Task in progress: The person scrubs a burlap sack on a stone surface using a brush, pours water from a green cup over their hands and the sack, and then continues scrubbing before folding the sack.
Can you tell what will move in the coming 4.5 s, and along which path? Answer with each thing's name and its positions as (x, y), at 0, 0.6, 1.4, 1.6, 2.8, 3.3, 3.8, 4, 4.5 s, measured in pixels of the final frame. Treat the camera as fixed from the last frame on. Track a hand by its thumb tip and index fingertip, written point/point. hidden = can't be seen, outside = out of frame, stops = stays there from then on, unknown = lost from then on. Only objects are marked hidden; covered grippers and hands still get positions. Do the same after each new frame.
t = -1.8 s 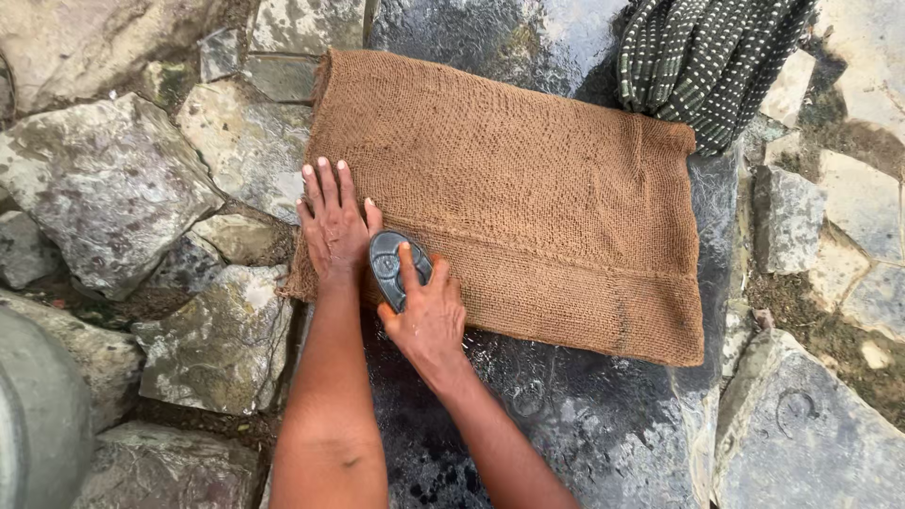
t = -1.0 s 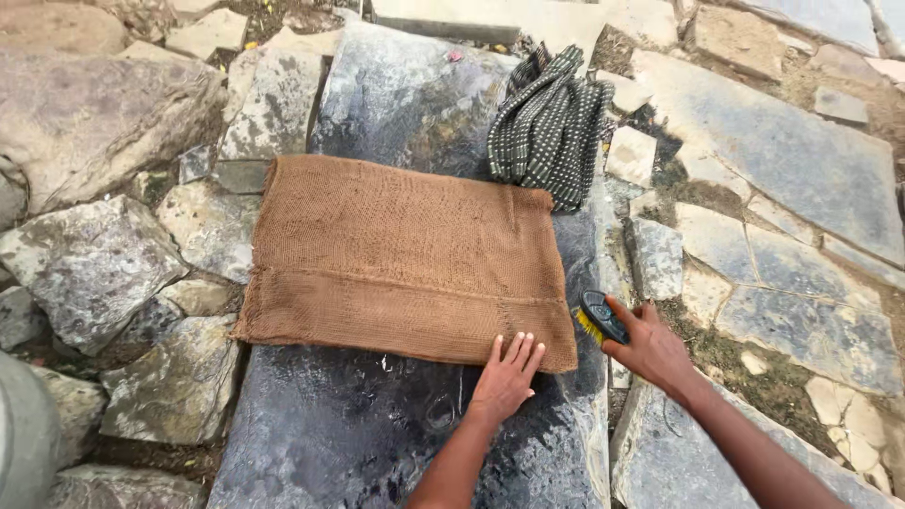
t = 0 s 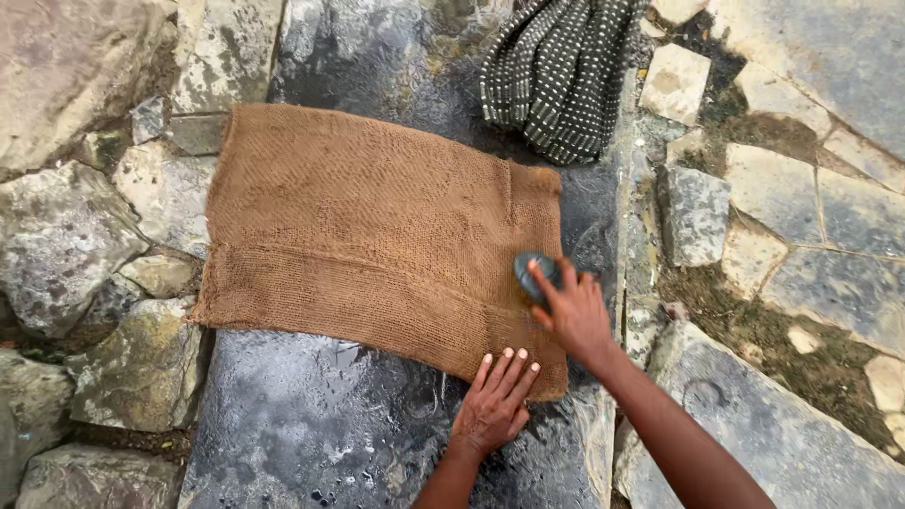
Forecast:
grey scrub brush with yellow bristles: (537, 276) (510, 256) (499, 181) (495, 261) (528, 179) (550, 183) (548, 187) (533, 183) (558, 184)
left hand: (522, 407)/(533, 365) (525, 406)/(540, 365) (526, 404)/(538, 363) (531, 408)/(538, 361) (520, 395)/(531, 349) (504, 218)/(503, 181) (348, 217)/(323, 188) stops
right hand: (536, 311)/(534, 264) (516, 290)/(502, 245) (497, 217)/(488, 172) (501, 298)/(488, 251) (515, 215)/(525, 163) (529, 211)/(557, 167) (530, 217)/(551, 170) (517, 215)/(535, 161) (545, 214)/(560, 166)

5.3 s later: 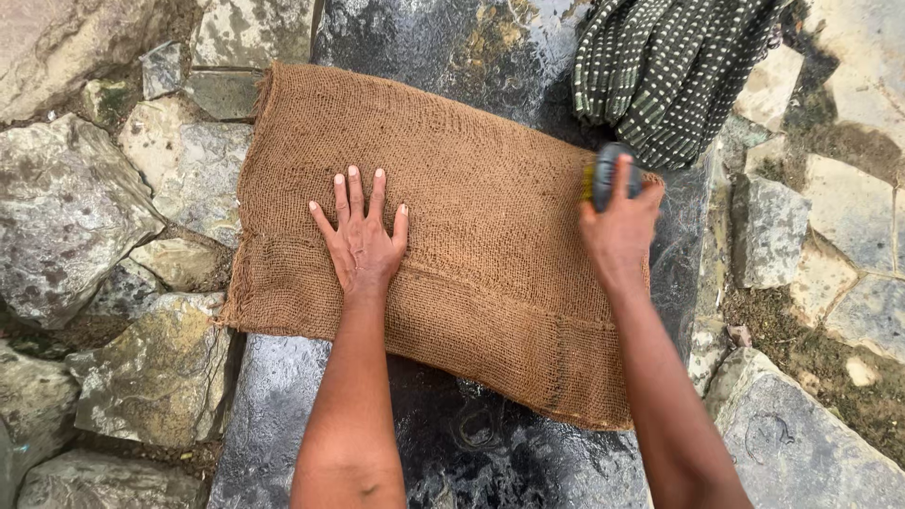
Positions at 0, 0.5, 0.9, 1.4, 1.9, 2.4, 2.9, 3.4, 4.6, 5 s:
grey scrub brush with yellow bristles: (611, 177) (649, 177) (503, 221) (519, 228) (677, 213) (558, 227) (645, 312) (658, 240) (572, 334) (646, 201)
left hand: (401, 211)/(377, 173) (402, 209)/(378, 170) (400, 212)/(376, 173) (398, 211)/(374, 174) (398, 210)/(375, 173) (397, 209)/(374, 170) (402, 210)/(382, 171) (659, 399)/(663, 357) (533, 353)/(529, 310) (527, 355)/(527, 314)
right hand: (583, 209)/(627, 156) (625, 207)/(664, 156) (497, 265)/(502, 200) (512, 270)/(522, 206) (650, 242)/(679, 192) (558, 270)/(554, 210) (639, 351)/(635, 292) (652, 274)/(661, 218) (571, 366)/(567, 332) (633, 230)/(647, 172)

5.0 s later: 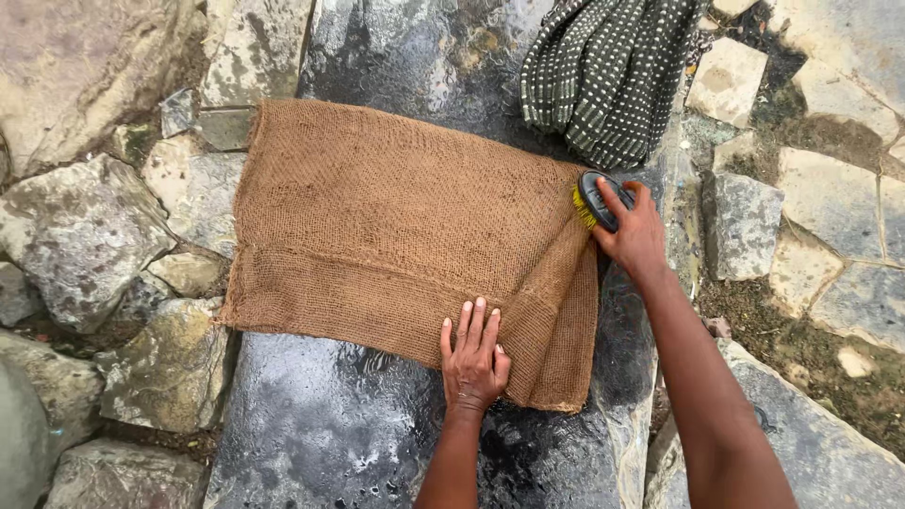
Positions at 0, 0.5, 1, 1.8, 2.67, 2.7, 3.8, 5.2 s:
grey scrub brush with yellow bristles: (601, 202) (592, 214) (577, 283) (663, 333) (594, 231) (580, 247) (575, 214) (453, 272)
brown burlap sack: (414, 247) (414, 246) (413, 244) (401, 233) (408, 245) stops
left hand: (495, 347)/(494, 309) (497, 348)/(496, 309) (499, 347)/(497, 309) (554, 347)/(544, 322) (555, 429)/(567, 391) (555, 429)/(568, 391) (299, 295)/(280, 259) (292, 292)/(262, 260)
right hand: (593, 230)/(597, 176) (595, 245)/(588, 198) (581, 317)/(569, 265) (653, 350)/(681, 298) (584, 287)/(587, 230) (574, 303)/(583, 239) (571, 246)/(574, 192) (427, 295)/(453, 246)

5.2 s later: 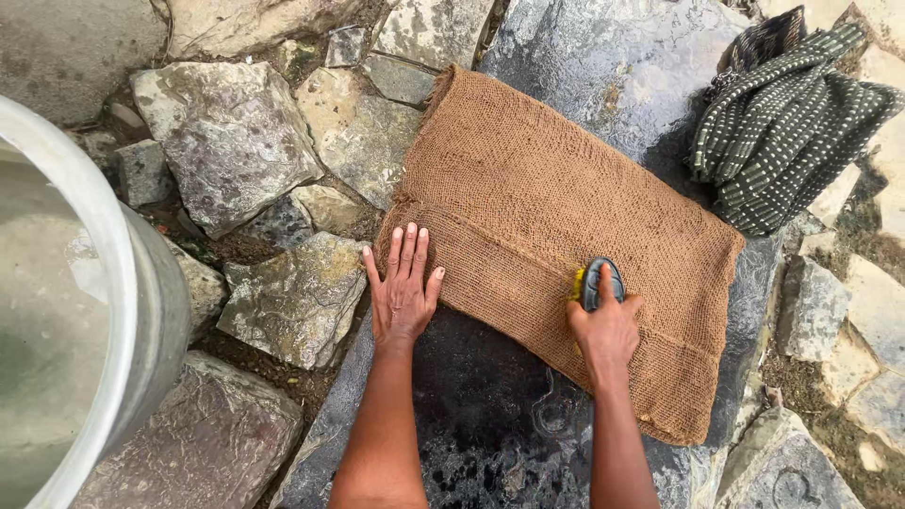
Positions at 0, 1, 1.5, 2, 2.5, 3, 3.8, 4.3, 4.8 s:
grey scrub brush with yellow bristles: (598, 286) (483, 193) (493, 184) (667, 235) (644, 245) (638, 245) (644, 244) (564, 130) (547, 177)
brown burlap sack: (559, 252) (559, 252) (559, 252) (559, 252) (567, 252) (573, 255) (609, 266) stops
left hand: (438, 265)/(418, 226) (420, 257)/(406, 220) (419, 258)/(404, 220) (421, 259)/(406, 220) (419, 220)/(380, 204) (433, 216)/(399, 205) (523, 281)/(527, 249) (516, 284)/(515, 250) (517, 287)/(511, 255)
right hand: (564, 300)/(603, 261) (463, 225)/(484, 176) (476, 219)/(494, 168) (634, 257)/(677, 219) (609, 266)/(653, 225) (606, 265)/(648, 224) (612, 262)/(648, 220) (547, 148)/(576, 107) (529, 200)/(554, 155)

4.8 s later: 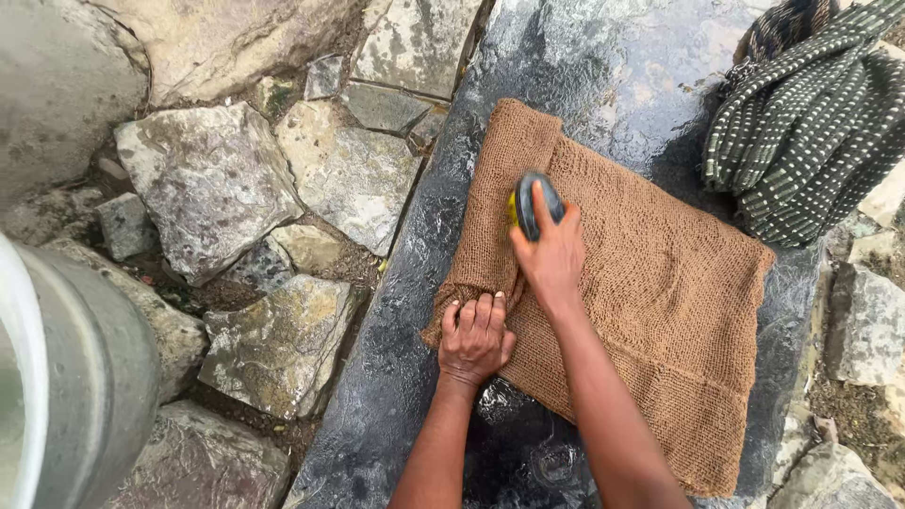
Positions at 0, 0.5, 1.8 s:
grey scrub brush with yellow bristles: (534, 208) (535, 275) (582, 302)
brown burlap sack: (608, 294) (607, 294) (571, 299)
left hand: (506, 326)/(497, 293) (506, 324)/(499, 292) (375, 265)/(362, 263)
right hand: (516, 232)/(541, 184) (520, 288)/(546, 242) (556, 326)/(584, 281)

